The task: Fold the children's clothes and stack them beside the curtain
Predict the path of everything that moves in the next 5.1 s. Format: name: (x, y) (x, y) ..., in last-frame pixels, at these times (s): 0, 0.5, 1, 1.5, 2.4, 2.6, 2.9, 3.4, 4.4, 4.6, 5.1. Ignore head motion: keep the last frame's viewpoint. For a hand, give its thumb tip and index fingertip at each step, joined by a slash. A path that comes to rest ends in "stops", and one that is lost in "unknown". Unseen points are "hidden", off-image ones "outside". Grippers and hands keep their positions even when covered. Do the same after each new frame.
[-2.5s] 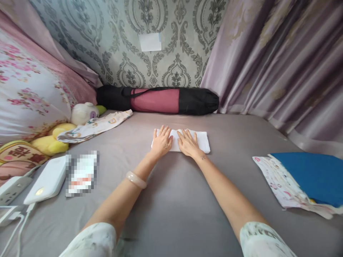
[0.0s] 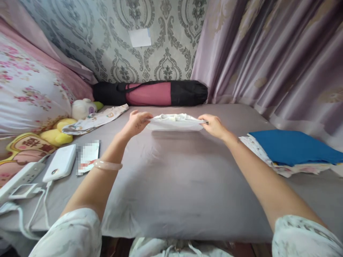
folded white garment: (176, 122) (175, 145) stops
left hand: (149, 122)/(152, 120) (146, 154)/(154, 152) (172, 141)/(173, 134) (169, 140)/(167, 134) (159, 139)/(156, 133) (160, 139)/(158, 132) (158, 141)/(157, 135) (148, 137)/(149, 132) (142, 136)/(145, 131) (144, 136)/(147, 131) (164, 144)/(163, 136)
right hand: (202, 125)/(196, 122) (206, 152)/(196, 152) (174, 141)/(174, 133) (178, 140)/(178, 133) (188, 139)/(190, 133) (181, 136)/(181, 131) (177, 137)/(178, 132) (167, 138)/(168, 132) (149, 140)/(151, 132) (148, 139)/(150, 132) (170, 141)/(171, 134)

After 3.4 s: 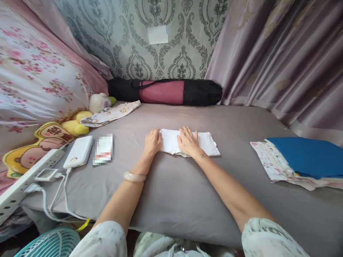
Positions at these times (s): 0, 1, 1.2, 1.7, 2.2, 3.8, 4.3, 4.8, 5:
folded white garment: (187, 143) (187, 143) (187, 143) (187, 143) (187, 143) (270, 137) (314, 149) (297, 151) (291, 151)
left hand: (160, 134)/(161, 129) (154, 133)/(157, 128) (156, 133)/(159, 128) (175, 143)/(174, 135) (162, 134)/(156, 136) (267, 129)/(254, 132) (313, 146)/(300, 149) (299, 150)/(286, 152) (291, 151)/(283, 155)
right hand: (179, 137)/(180, 130) (161, 137)/(163, 130) (161, 136)/(162, 130) (182, 140)/(183, 133) (219, 137)/(219, 144) (327, 137)/(325, 137) outside outside outside

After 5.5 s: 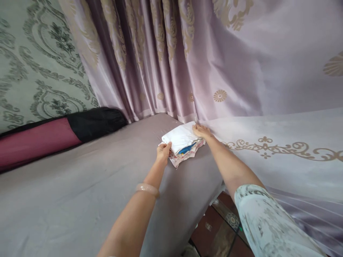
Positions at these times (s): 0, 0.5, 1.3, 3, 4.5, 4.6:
folded white garment: (181, 136) (168, 144) stops
lion-print long-sleeved shirt: outside outside outside outside (57, 206) (71, 203)
left hand: (173, 141)/(169, 148) (160, 158)/(159, 156) outside outside (74, 172)/(75, 171) (81, 166)/(87, 168)
right hand: (194, 125)/(196, 126) (177, 136)/(179, 130) (78, 202)/(86, 205) (79, 201)/(86, 205) (101, 162)/(111, 164) (109, 162)/(113, 162)

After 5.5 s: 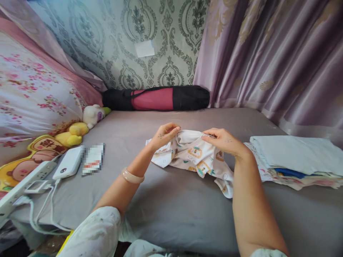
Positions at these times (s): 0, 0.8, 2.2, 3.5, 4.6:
lion-print long-sleeved shirt: (192, 153) (184, 153) (133, 165) (170, 151) (169, 143)
left hand: (180, 129)/(180, 131) (161, 127)/(160, 129) (101, 100)/(113, 98) (157, 125)/(156, 126) (187, 129)/(190, 127)
right hand: (202, 138)/(200, 138) (202, 135)/(199, 131) (216, 104)/(218, 101) (183, 126)/(185, 127) (204, 148)/(204, 146)

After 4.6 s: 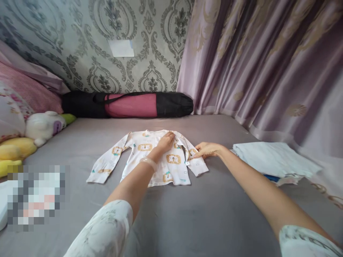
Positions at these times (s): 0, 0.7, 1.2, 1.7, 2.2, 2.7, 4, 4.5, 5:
left hand: (174, 138)/(177, 136) (180, 143)/(180, 136) (181, 144)/(182, 138) (179, 145)/(179, 138) (181, 144)/(182, 137) (157, 157)/(158, 148) (68, 145)/(71, 144) (78, 147)/(79, 145) (135, 138)/(136, 134)
right hand: (193, 160)/(193, 156) (217, 140)/(217, 139) (214, 134)/(214, 133) (176, 137)/(177, 133) (199, 136)/(201, 133) (172, 138)/(172, 132) (131, 139)/(133, 134) (129, 141)/(133, 135) (133, 142)/(134, 135)

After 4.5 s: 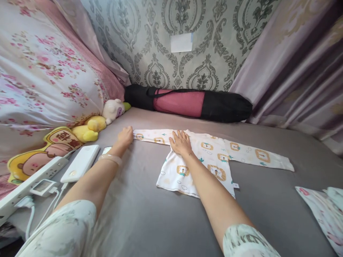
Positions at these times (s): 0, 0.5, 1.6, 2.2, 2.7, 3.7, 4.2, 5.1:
left hand: (130, 133)/(130, 131) (175, 136)/(176, 133) (165, 161)/(160, 164) (161, 172)/(156, 172) (172, 148)/(169, 150) (191, 153)/(192, 146) (190, 150)/(188, 141) (166, 174)/(167, 166)
right hand: (170, 138)/(173, 132) (172, 140)/(174, 133) (232, 187)/(236, 194) (237, 199)/(239, 202) (231, 163)/(232, 167) (196, 160)/(196, 150) (199, 151)/(201, 142) (246, 238)/(230, 218)

